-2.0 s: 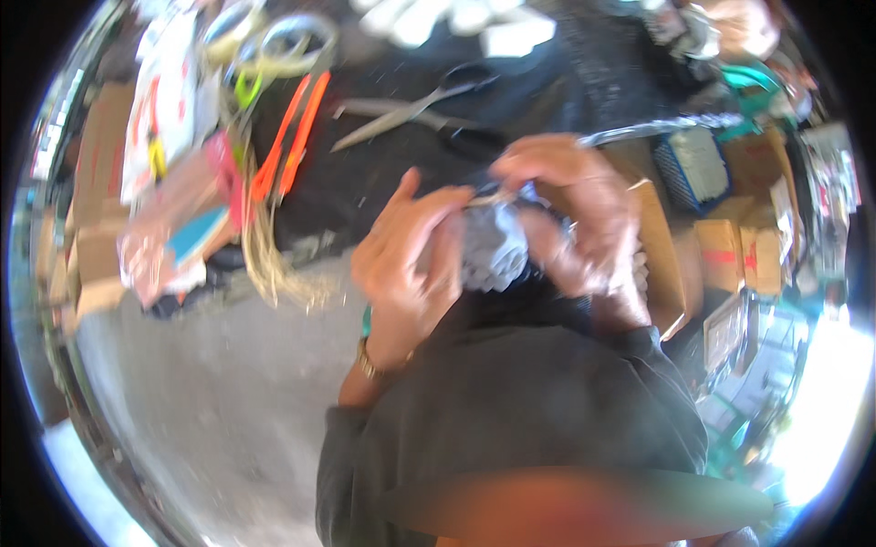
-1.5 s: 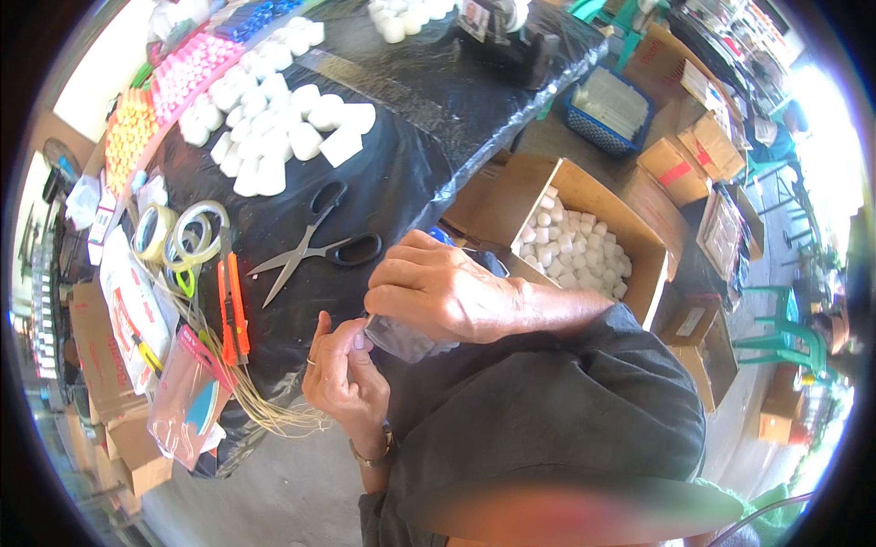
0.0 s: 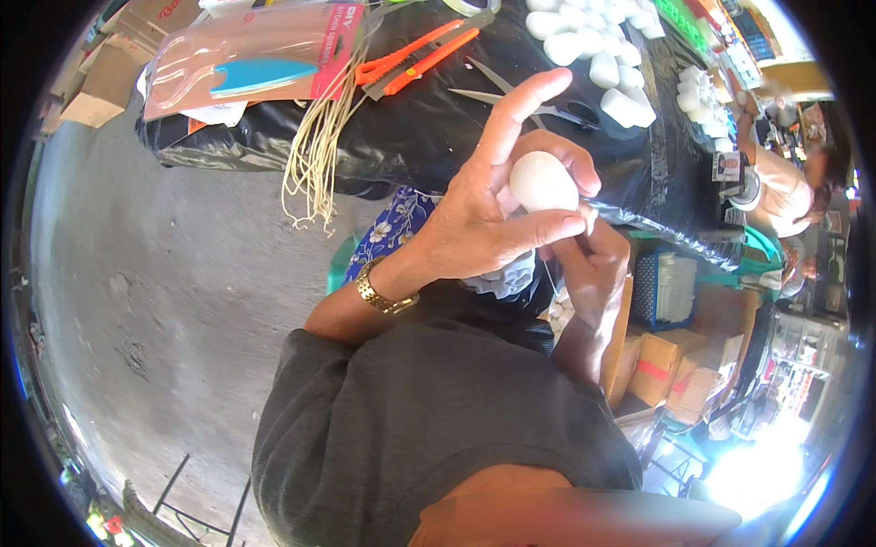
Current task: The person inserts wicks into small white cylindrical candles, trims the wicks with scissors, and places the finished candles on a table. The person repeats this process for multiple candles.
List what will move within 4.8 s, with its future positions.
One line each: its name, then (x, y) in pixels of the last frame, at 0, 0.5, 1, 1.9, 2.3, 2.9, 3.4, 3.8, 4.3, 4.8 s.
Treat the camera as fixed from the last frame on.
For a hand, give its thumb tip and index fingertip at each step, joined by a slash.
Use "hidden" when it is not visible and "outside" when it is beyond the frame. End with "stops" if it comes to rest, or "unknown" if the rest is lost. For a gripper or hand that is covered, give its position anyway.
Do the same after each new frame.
black-handled scissors: (527, 104) (527, 104) (527, 104) (527, 104) (527, 104) (527, 104) (527, 104) (527, 104) (548, 110) (645, 153)
small white cylindrical candle: (543, 185) (516, 155) (501, 182) (468, 185) (473, 185) (470, 174) (470, 175) (436, 157) (484, 166) (499, 170)
length of wick string: (552, 273) (559, 224) (592, 171) (558, 193) (558, 196) (550, 194) (545, 205) (495, 201) (532, 183) (553, 257)
left hand: (575, 228)/(550, 75) (568, 166)/(488, 51) (566, 172)/(508, 61) (523, 169)/(482, 69) (520, 180)/(504, 90) (521, 158)/(491, 71) (519, 159)/(487, 75) (423, 108)/(458, 44) (495, 199)/(496, 56) (550, 214)/(547, 154)
right hand: (544, 232)/(542, 209) (651, 237)/(659, 221) (608, 194)/(614, 200) (573, 203)/(563, 213) (575, 214)/(551, 219) (562, 208)/(551, 226) (560, 221)/(539, 234) (578, 215)/(532, 197) (564, 147)/(560, 104) (638, 146)/(632, 128)

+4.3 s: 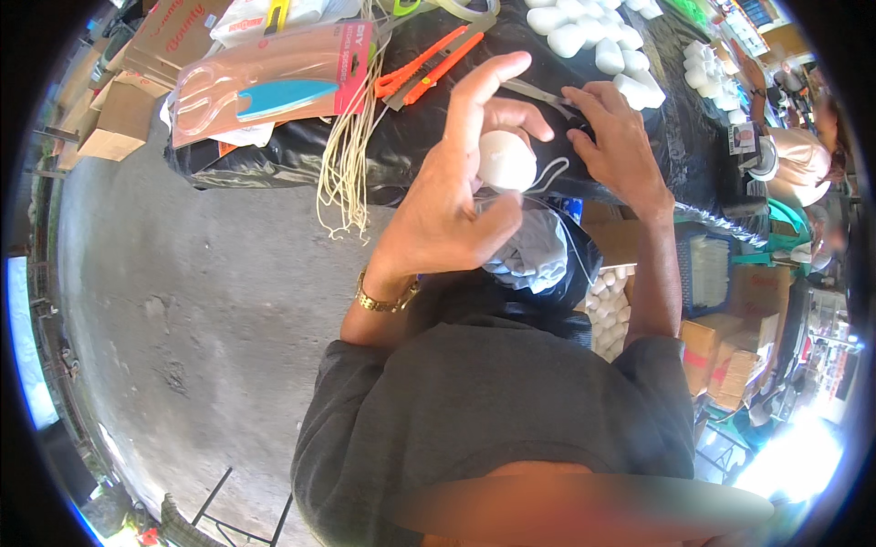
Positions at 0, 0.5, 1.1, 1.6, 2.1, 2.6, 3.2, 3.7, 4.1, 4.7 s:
black-handled scissors: (561, 103) (655, 133) (747, 209) (742, 218) (725, 192) (747, 229) (747, 250) (731, 235) (691, 155) (586, 171)
small white cylindrical candle: (505, 161) (520, 164) (561, 196) (554, 195) (559, 181) (563, 180) (562, 190) (558, 196) (555, 147) (512, 120)
length of wick string: (552, 172) (580, 242) (589, 254) (585, 251) (586, 252) (588, 256) (583, 257) (584, 262) (593, 257) hidden
left hand: (519, 192)/(501, 57) (573, 202)/(563, 144) (576, 195)/(567, 181) (575, 196)/(563, 181) (579, 193)/(583, 156) (588, 188)/(575, 166) (592, 187)/(575, 175) (581, 181)/(569, 169) (579, 151)/(567, 139) (507, 143)/(517, 88)
right hand: (582, 138)/(572, 95) (648, 127)/(641, 110) (656, 175)/(676, 148) (638, 187)/(628, 176) (724, 188)/(698, 172) (708, 204)/(705, 183) (733, 191)/(740, 188) (640, 179)/(631, 170) (691, 153)/(670, 139) (573, 234)/(557, 154)

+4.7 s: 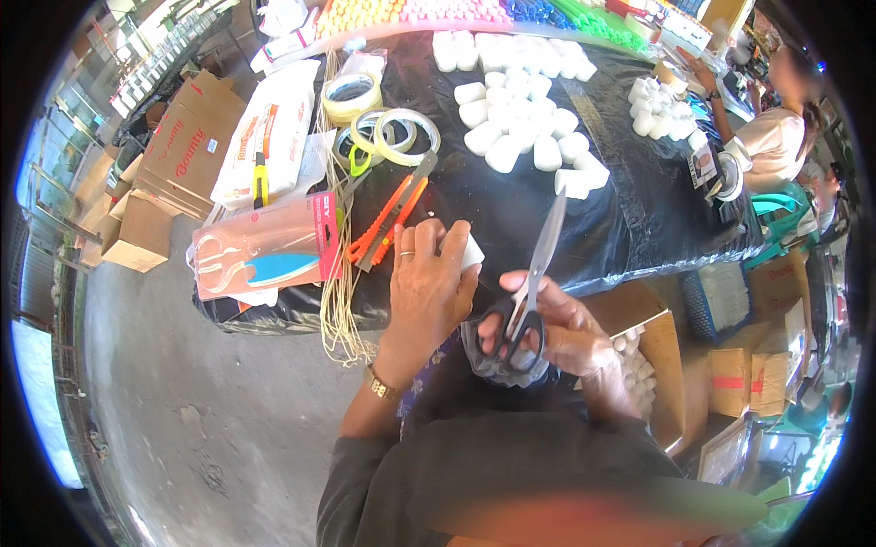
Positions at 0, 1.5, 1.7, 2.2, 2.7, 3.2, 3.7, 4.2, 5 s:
black-handled scissors: (528, 290) (562, 362) (554, 345) (551, 338) (517, 222) (480, 206) stops
small white cylindrical candle: (467, 252) (481, 315) (488, 321) (492, 324) (461, 340) (464, 343) (548, 208) hidden hidden
length of wick string: hidden (550, 260) (560, 271) (557, 267) (517, 261) (493, 252) (494, 241) stops
left hand: (469, 271)/(463, 224) (465, 288)/(530, 243) (471, 297)/(547, 264) (479, 302)/(547, 265) (454, 323)/(501, 288) (447, 326)/(485, 286) (459, 305)/(494, 266) (458, 277)/(470, 288) (443, 272)/(465, 286)
right hand: (528, 345)/(502, 279) (564, 422)/(547, 362) (552, 404)/(540, 350) (539, 390)/(537, 337) (546, 267)/(547, 233) (480, 347)/(464, 322) (557, 225)/(562, 188) (618, 74)/(625, 72) (621, 83)/(630, 84)

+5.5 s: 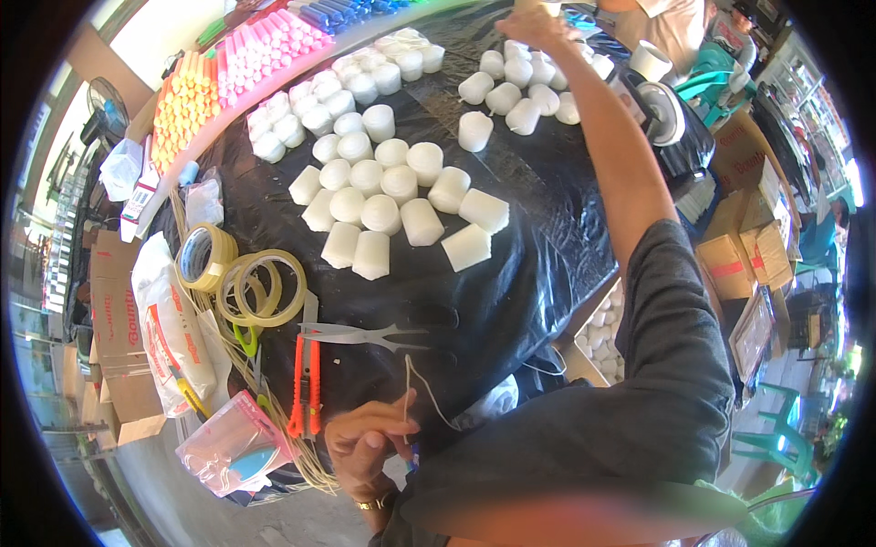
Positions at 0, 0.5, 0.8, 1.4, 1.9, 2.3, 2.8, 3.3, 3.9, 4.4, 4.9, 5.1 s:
black-handled scissors: (376, 335) (376, 335) (376, 335) (376, 335) (376, 335) (376, 335) (395, 323) (372, 330) (344, 338) stops
small white cylindrical candle: (379, 122) (379, 122) (379, 122) (379, 122) (379, 122) (379, 122) (379, 122) (379, 122) (375, 116) (445, 282) (496, 422) (496, 425)
length of wick string: (411, 366) (421, 370) (421, 369) (407, 350) (470, 439) (517, 420) (534, 401) (541, 397) (548, 365) (558, 407) (534, 445) (526, 450)
left hand: (374, 438)/(405, 424) (367, 436)/(405, 428) (374, 437)/(408, 428) (406, 407)/(406, 395) (446, 402)/(444, 392) (436, 401)/(433, 391) (389, 354)/(405, 336) (356, 306)/(353, 292) (363, 130)/(377, 107) (446, 285)/(442, 233) (502, 413)/(507, 393) (507, 412)/(509, 396)
right hand: (496, 28)/(511, 20) (538, 45)/(548, 32) (524, 49)/(533, 38) (495, 47)/(499, 31) (469, 403)/(453, 390) (497, 388)/(493, 385) (521, 365)/(519, 362) (535, 354)/(531, 351) (541, 370)/(541, 363) (559, 376)/(561, 374) (531, 414)/(531, 417) (523, 417)/(524, 426)

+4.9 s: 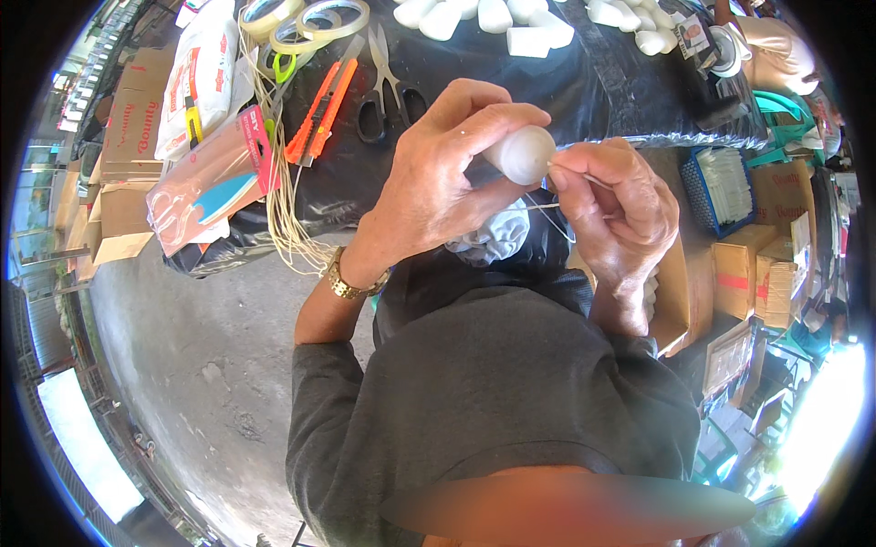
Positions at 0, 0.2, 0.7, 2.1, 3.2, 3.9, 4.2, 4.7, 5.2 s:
small white cylindrical candle: (520, 153) (519, 156) (510, 157) (498, 158) (499, 152) (466, 151) (485, 194) (468, 209) (466, 195)
length of wick string: (550, 205) (540, 208) (538, 219) (545, 217) (544, 212) (531, 199) (500, 180) (514, 164) (520, 174)
left hand: (520, 178)/(541, 123) (525, 178)/(543, 125) (507, 173)/(533, 116) (511, 191)/(507, 128) (513, 194)/(477, 71) (490, 172)/(465, 67) (491, 204)/(496, 106) (486, 167)/(505, 166) (513, 189)/(514, 178)
right hand: (556, 168)/(560, 153) (547, 169)/(552, 158) (543, 169)/(543, 152) (544, 171)/(541, 156) (543, 172)/(540, 162) (517, 179)/(521, 160) (501, 177)/(502, 166) (523, 154)/(532, 150) (523, 176)/(532, 163)

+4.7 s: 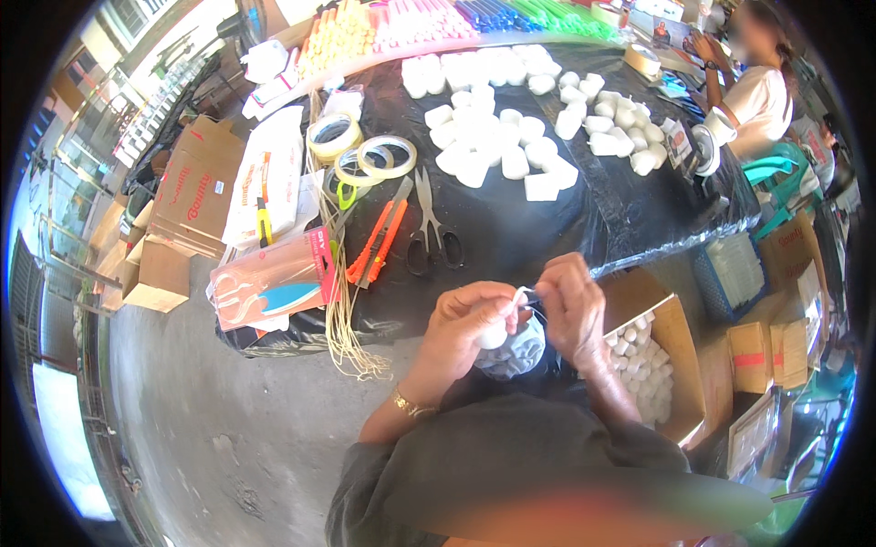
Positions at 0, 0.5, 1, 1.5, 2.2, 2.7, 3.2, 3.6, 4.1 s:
small white cylindrical candle: (491, 332) (490, 321) (478, 313) (491, 312) (496, 317) (494, 312) (496, 308) (485, 307) (468, 294)
left hand: (505, 299)/(520, 298) (527, 315)/(527, 306) (514, 305)/(513, 298) (525, 301)/(526, 292) (520, 289)/(524, 288) (518, 287)/(524, 288) (516, 298)/(518, 297) (520, 306)/(519, 298) (501, 282)/(496, 284)
right hand: (535, 287)/(542, 283) (534, 305)/(539, 296) (524, 306)/(522, 290) (538, 292)/(533, 279) (535, 289)/(536, 281) (528, 297)/(530, 286) (554, 291)/(559, 288) (560, 301)/(571, 301) (566, 304)/(579, 307)

